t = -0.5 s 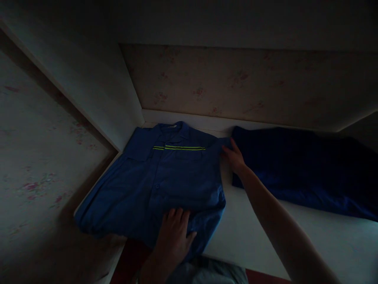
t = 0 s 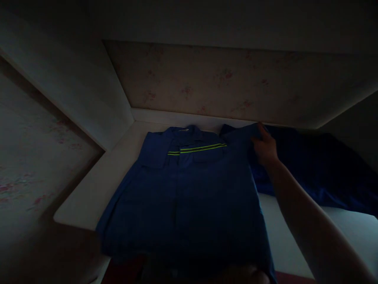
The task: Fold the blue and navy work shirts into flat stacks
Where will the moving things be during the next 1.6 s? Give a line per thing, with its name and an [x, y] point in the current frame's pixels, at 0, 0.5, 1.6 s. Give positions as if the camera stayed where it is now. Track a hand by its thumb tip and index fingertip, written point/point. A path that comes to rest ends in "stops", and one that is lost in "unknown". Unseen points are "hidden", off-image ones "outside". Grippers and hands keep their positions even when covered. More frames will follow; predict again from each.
left hand: outside [216, 215]/[220, 213] [168, 130]/[167, 130]

